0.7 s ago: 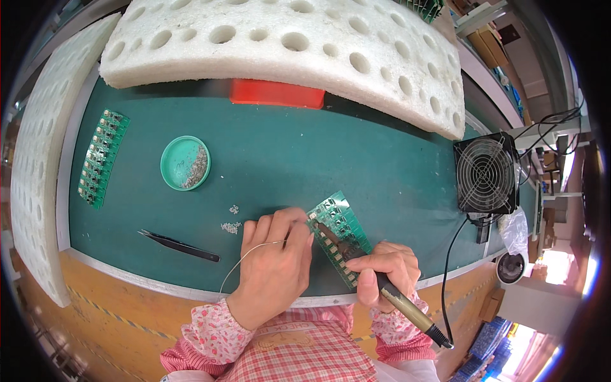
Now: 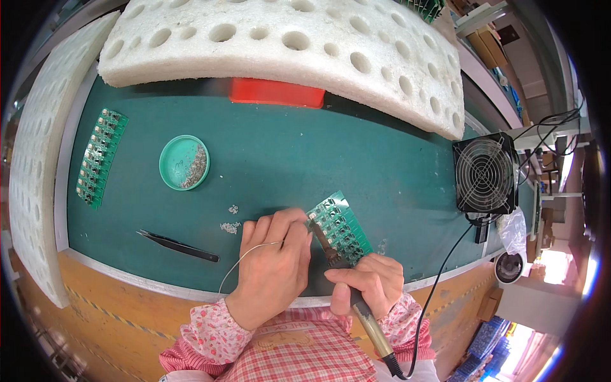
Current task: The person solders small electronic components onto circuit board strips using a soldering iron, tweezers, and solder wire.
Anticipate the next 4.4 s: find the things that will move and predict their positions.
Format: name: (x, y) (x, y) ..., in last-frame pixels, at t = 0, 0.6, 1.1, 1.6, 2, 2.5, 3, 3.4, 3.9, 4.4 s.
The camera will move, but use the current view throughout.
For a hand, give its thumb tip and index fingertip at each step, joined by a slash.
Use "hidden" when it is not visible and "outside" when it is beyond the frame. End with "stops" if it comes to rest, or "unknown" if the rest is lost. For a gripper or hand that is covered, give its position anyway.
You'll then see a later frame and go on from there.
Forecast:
soldering iron: (353, 294) (393, 268) (390, 264) (398, 270) (376, 260) (386, 250) (391, 251) (384, 253) (374, 252) (374, 248)
green circuit board strip: (341, 237) (341, 237) (341, 237) (341, 237) (341, 237) (345, 222) (349, 223) (337, 223) (319, 224) (174, 175)
thin solder wire: (248, 252) (248, 250) (249, 250) (244, 243) (245, 241) (275, 246) (294, 234) (277, 231) (263, 231) hidden
left hand: (301, 239)/(300, 238) (302, 238)/(299, 239) (305, 236)/(302, 236) (295, 235)/(293, 236) (295, 238)/(291, 243) (331, 243)/(326, 224) (327, 232)/(331, 213) (314, 230)/(320, 210) (304, 235)/(308, 211) (150, 199)/(148, 172)
right hand: (334, 275)/(333, 271) (372, 253)/(367, 251) (369, 250)/(364, 249) (376, 257)/(373, 254) (337, 274)/(375, 244) (337, 264)/(395, 232) (351, 259)/(402, 228) (340, 259)/(394, 225) (330, 260)/(384, 222) (342, 253)/(381, 217)

